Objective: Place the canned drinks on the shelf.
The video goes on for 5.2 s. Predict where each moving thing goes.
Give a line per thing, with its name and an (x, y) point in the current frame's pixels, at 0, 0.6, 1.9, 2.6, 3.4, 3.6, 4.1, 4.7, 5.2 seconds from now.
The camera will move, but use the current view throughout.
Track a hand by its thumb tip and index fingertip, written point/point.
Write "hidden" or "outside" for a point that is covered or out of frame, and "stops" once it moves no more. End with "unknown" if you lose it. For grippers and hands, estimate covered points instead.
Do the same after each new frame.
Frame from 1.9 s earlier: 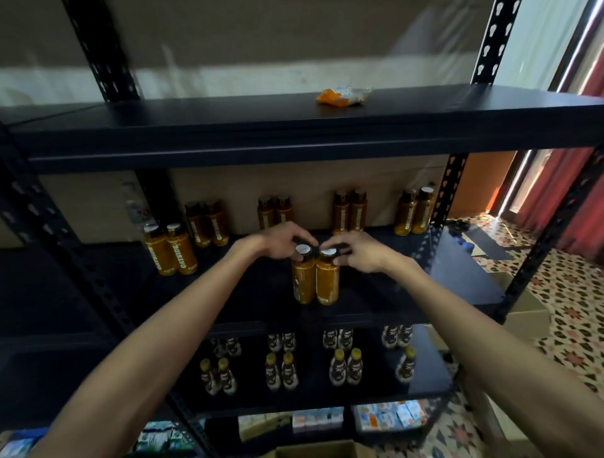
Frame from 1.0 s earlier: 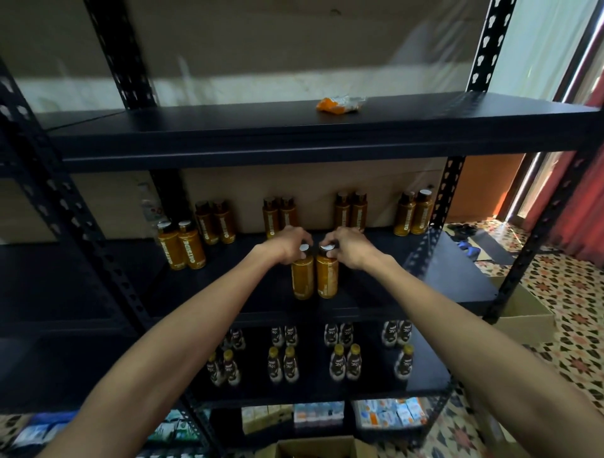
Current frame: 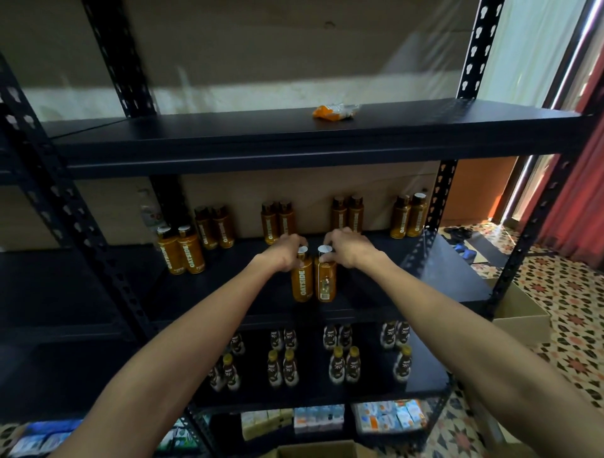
amber Oatside bottle: (302, 278) (302, 277) (232, 268) (213, 258) (209, 250) stops
amber Oatside bottle: (326, 277) (324, 279) (250, 260) (231, 251) stops
left hand: (302, 263)/(306, 242) (301, 263)/(306, 243) (229, 251)/(231, 230) (210, 235)/(216, 225) (212, 246)/(211, 221) (231, 263)/(225, 240) (279, 331)/(274, 312) (309, 441)/(310, 423) outside
right hand: (321, 258)/(323, 238) (321, 261)/(313, 244) (243, 259)/(245, 241) (223, 247)/(229, 237) (227, 248)/(247, 226) (244, 263)/(258, 238) (297, 334)/(294, 312) (324, 440)/(321, 417) outside

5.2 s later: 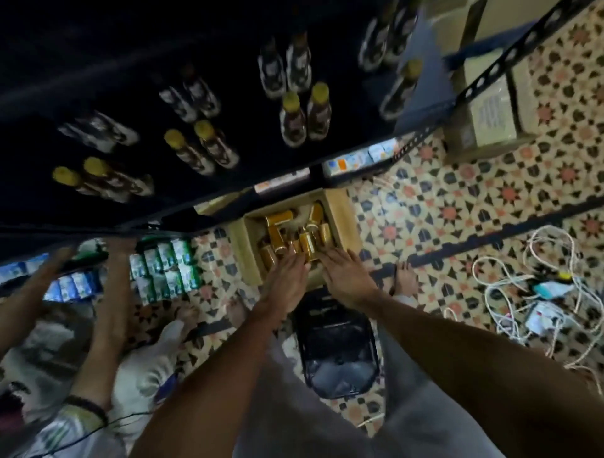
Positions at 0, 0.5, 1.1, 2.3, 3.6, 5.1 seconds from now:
amber Oatside bottle: hidden (281, 238) (278, 238) (299, 243) (265, 255) outside
amber Oatside bottle: (315, 214) (315, 214) (313, 218) (312, 242) (317, 228) outside
left hand: (307, 263)/(305, 248) (298, 253)/(296, 254) (305, 232)/(296, 231) (301, 235)/(293, 226) (283, 245)/(244, 208) unknown
right hand: (321, 265)/(317, 253) (314, 257)/(312, 251) (316, 218)/(319, 225) (306, 249)/(311, 237) (289, 268)/(303, 200) unknown

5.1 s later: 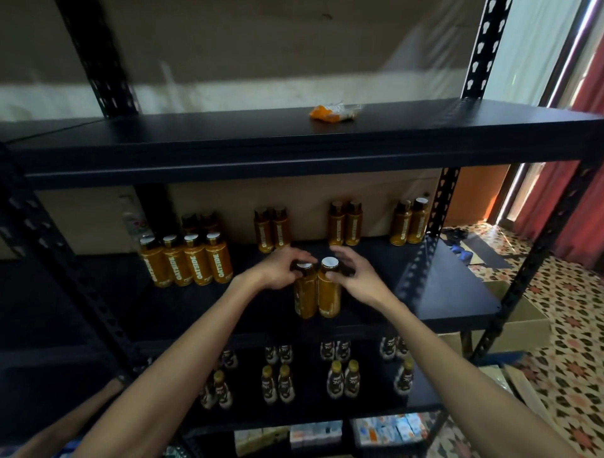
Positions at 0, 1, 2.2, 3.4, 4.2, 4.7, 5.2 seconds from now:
amber Oatside bottle: (305, 291) (304, 291) (305, 290) (251, 277) (243, 264) (242, 262) (239, 259)
amber Oatside bottle: (329, 288) (328, 290) (329, 289) (272, 275) (263, 259) (262, 257) (259, 258)
left hand: (299, 274)/(316, 259) (318, 269)/(310, 246) (307, 275)/(310, 253) (247, 256)/(250, 244) (237, 241)/(237, 235) (231, 243)/(238, 226) (255, 299)/(249, 279)
right hand: (325, 276)/(329, 248) (332, 271)/(320, 261) (327, 275)/(327, 256) (266, 270)/(266, 250) (253, 255)/(260, 244) (251, 256)/(258, 243) (286, 290)/(301, 262)

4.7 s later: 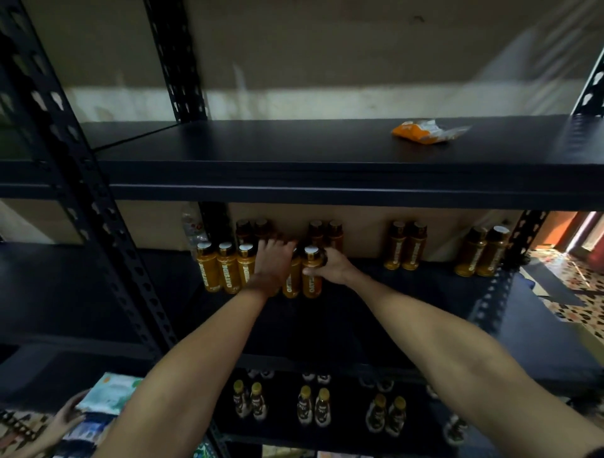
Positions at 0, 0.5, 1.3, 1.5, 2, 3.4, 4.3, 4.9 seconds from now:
left hand: (286, 258)/(294, 240) (306, 321)/(301, 298) outside outside outside outside outside outside
right hand: (306, 274)/(312, 259) (340, 316)/(357, 286) outside outside outside outside outside outside

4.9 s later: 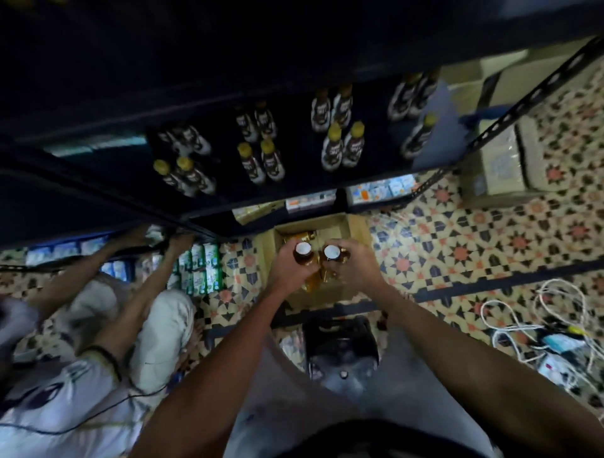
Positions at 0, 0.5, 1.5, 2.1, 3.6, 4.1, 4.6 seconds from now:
amber Oatside bottle: (306, 262) (316, 242) outside outside outside outside outside
amber Oatside bottle: (331, 262) (352, 244) outside outside outside outside outside
left hand: (321, 265)/(309, 250) (335, 247)/(318, 223) outside outside outside outside outside
right hand: (327, 267)/(328, 246) (341, 246)/(340, 214) outside outside outside outside outside

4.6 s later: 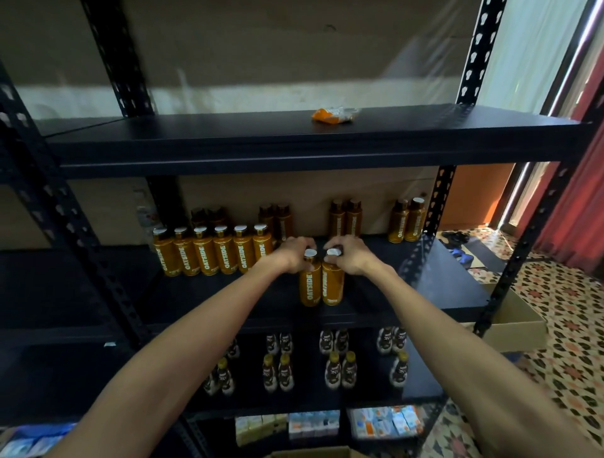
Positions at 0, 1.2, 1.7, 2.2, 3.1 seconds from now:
amber Oatside bottle: (311, 280) (285, 252) (283, 249) stops
amber Oatside bottle: (332, 279) (304, 250) stops
left hand: (312, 266)/(316, 246) (286, 238)/(285, 223) (283, 232)/(285, 216) (284, 238)/(287, 217) (296, 292)/(293, 270)
right hand: (325, 258)/(323, 246) (300, 245)/(306, 227) (300, 241)/(303, 232) (298, 240)/(309, 223) (315, 291)/(321, 267)

